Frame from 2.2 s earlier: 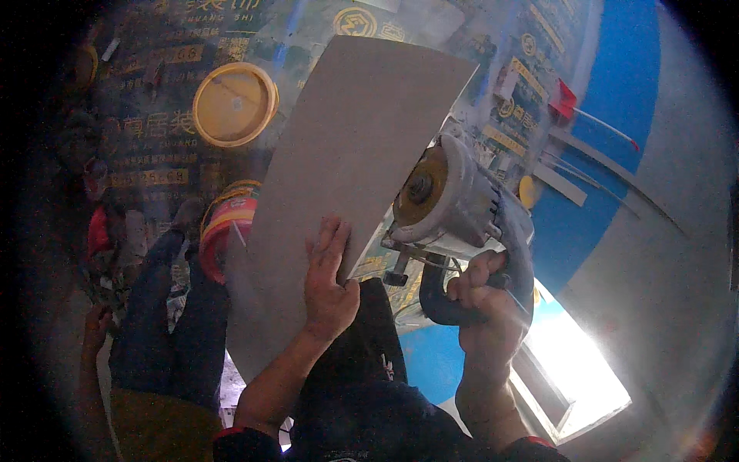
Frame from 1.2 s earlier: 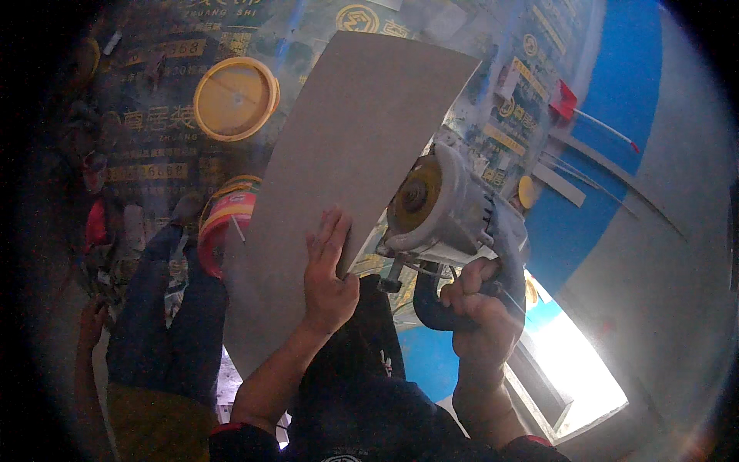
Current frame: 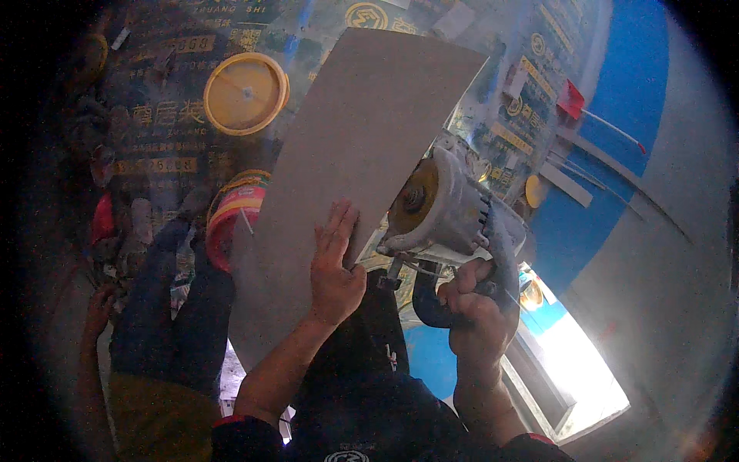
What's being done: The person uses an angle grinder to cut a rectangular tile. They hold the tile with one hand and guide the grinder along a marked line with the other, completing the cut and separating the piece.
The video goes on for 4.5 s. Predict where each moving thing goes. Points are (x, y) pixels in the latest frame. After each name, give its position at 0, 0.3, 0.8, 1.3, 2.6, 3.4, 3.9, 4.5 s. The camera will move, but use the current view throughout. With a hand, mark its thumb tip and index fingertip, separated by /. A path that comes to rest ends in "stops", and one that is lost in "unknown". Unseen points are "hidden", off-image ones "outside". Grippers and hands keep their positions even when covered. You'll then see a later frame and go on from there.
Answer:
handheld electric disc cutter (grinder): (451, 219) (453, 220) (453, 222) (449, 227) (445, 224) (446, 224) (444, 229) (440, 235)
left hand: (353, 262)/(354, 209) (356, 262)/(354, 207) (323, 311)/(302, 264) (321, 313)/(304, 267) (321, 310)/(302, 265) stops
right hand: (468, 301)/(487, 235) (470, 302)/(483, 237) (469, 300)/(475, 248) (464, 305)/(482, 244) (463, 303)/(478, 246) (453, 307)/(475, 257) (463, 303)/(462, 278) (455, 317)/(472, 256)

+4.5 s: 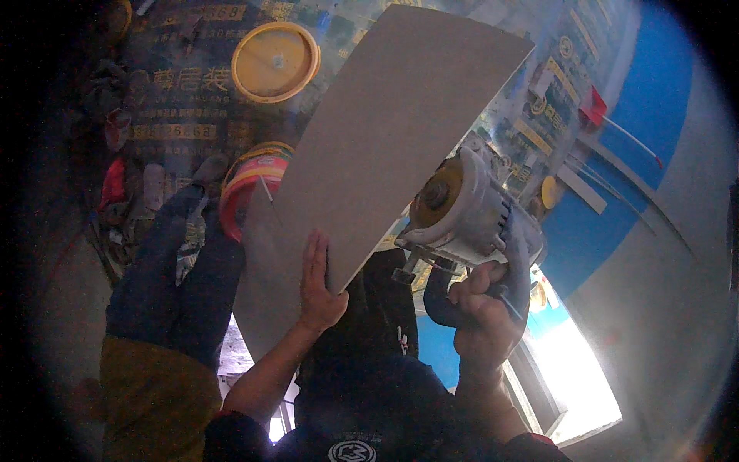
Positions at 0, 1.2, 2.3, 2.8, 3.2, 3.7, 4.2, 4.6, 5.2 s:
handheld electric disc cutter (grinder): (470, 215) (458, 221) (455, 227) (451, 230) (449, 233) (445, 238) (442, 245) (439, 247) (434, 251)
right hand: (481, 299)/(500, 240) (468, 302)/(479, 269) (467, 309)/(481, 251) (463, 315)/(482, 252) (457, 317)/(475, 266) (455, 321)/(473, 255) (450, 323)/(460, 277) (445, 325)/(456, 293) (438, 329)/(452, 297)

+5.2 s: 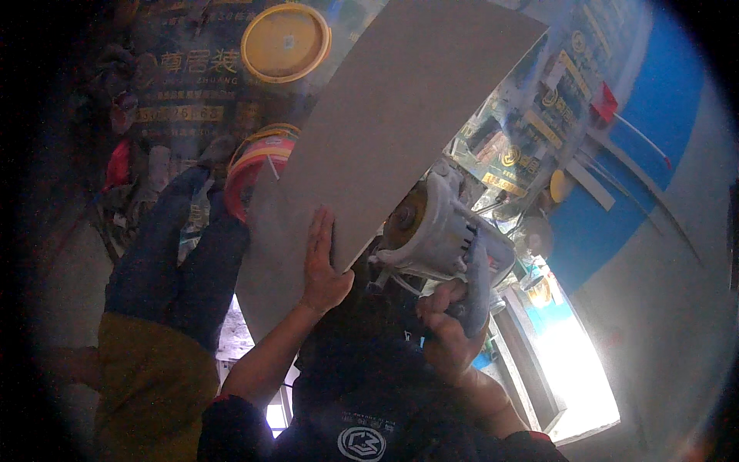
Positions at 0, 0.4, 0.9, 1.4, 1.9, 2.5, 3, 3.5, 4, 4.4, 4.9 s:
large grey rectangular tile: (371, 131) (371, 131) (370, 130) (369, 131) (369, 132) (367, 132) (365, 132) (364, 128) (331, 132) (313, 167) (309, 215)
handheld electric disc cutter (grinder): (439, 238) (437, 242) (435, 242) (432, 247) (426, 251) (427, 246) (423, 245) (428, 245) (491, 298) (480, 338) (468, 347)
right hand: (439, 317)/(455, 285) (437, 322)/(453, 289) (437, 320)/(453, 277) (430, 327)/(453, 266) (427, 327)/(446, 275) (427, 320)/(445, 286) (425, 324)/(438, 283) (456, 305)/(448, 281) (505, 335)/(508, 318) (491, 357)/(493, 341) (479, 365)/(479, 351)

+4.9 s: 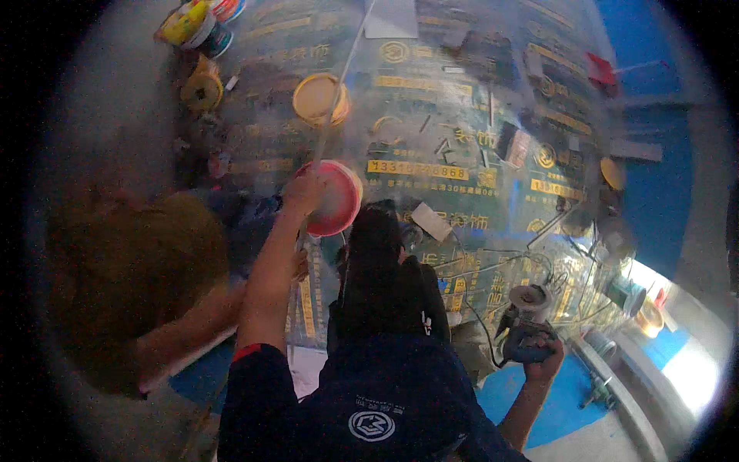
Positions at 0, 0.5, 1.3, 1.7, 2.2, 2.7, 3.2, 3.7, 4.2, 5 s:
large grey rectangular tile: (318, 156) (323, 148) (336, 146) stops
handheld electric disc cutter (grinder): (530, 319) (480, 320) (442, 242) (389, 139) (360, 112) (360, 113) (352, 111) (351, 112) (350, 112) (359, 117)
left hand: (324, 180)/(319, 171) (326, 179)/(319, 170) (330, 245)/(320, 222) (337, 236)/(321, 213) (340, 236)/(321, 209) (345, 237)/(324, 212) (344, 240)/(325, 212) (343, 241)/(324, 213) (342, 239)/(322, 209) (342, 238)/(321, 207)
right hand: (551, 341)/(548, 324) (502, 345)/(499, 335) (479, 262)/(475, 249) (401, 167)/(407, 155) (365, 132)/(376, 117) (369, 132)/(378, 120) (359, 129)/(372, 112) (356, 130)/(370, 114) (357, 130)/(369, 116) (364, 134)/(382, 110)

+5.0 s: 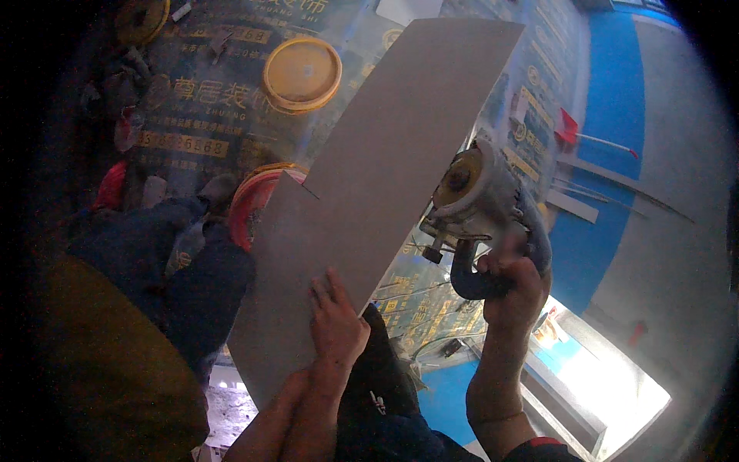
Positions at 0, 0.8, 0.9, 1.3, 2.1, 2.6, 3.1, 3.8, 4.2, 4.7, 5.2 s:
handheld electric disc cutter (grinder): (484, 208) (483, 209) (482, 207) (481, 208) (479, 210) (478, 211) (476, 214) (470, 224) (471, 220) (477, 219) (474, 228)
left hand: (357, 318)/(327, 272) (356, 315)/(327, 271) (355, 315)/(325, 271) (355, 314)/(325, 270) (356, 313)/(325, 267) (353, 310)/(326, 265) (355, 310)/(325, 264) (354, 309)/(325, 262) (358, 307)/(329, 260) (363, 302)/(335, 256) (363, 303)/(334, 256)
right hand: (512, 261)/(519, 218) (509, 263)/(515, 237) (508, 264)/(511, 239) (511, 265)/(512, 241) (509, 269)/(512, 233) (508, 269)/(512, 240) (506, 273)/(511, 247) (498, 283)/(500, 253) (501, 281)/(505, 252) (507, 282)/(509, 251) (503, 290)/(503, 259)

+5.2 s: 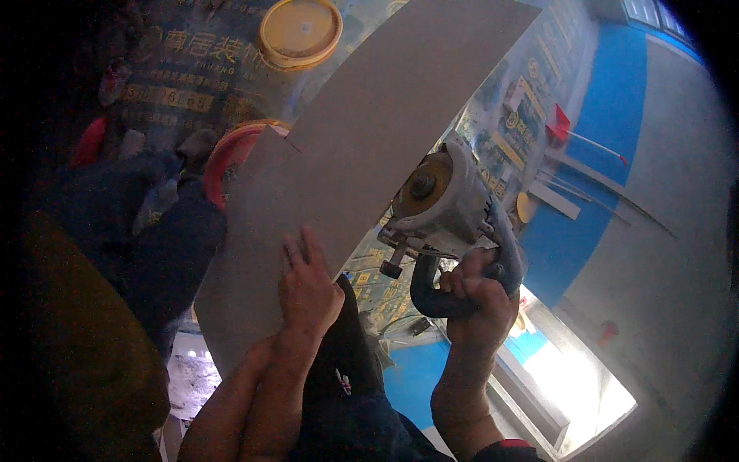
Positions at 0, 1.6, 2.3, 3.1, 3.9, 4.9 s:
large grey rectangular tile: (345, 149) (332, 148) (333, 142) (338, 139) (336, 142) (315, 168)
handheld electric disc cutter (grinder): (449, 214) (428, 227) (427, 227) (431, 228) (422, 234) (442, 275)
left hand: (328, 282)/(300, 231) (328, 280)/(297, 229) (326, 274)/(301, 224) (332, 268)/(306, 216) (329, 267)/(305, 216) (313, 320)/(295, 277)
right hand: (475, 284)/(477, 250) (456, 302)/(473, 245) (457, 300)/(464, 265) (457, 302)/(464, 264) (448, 308)/(453, 268) (464, 322)/(469, 294)

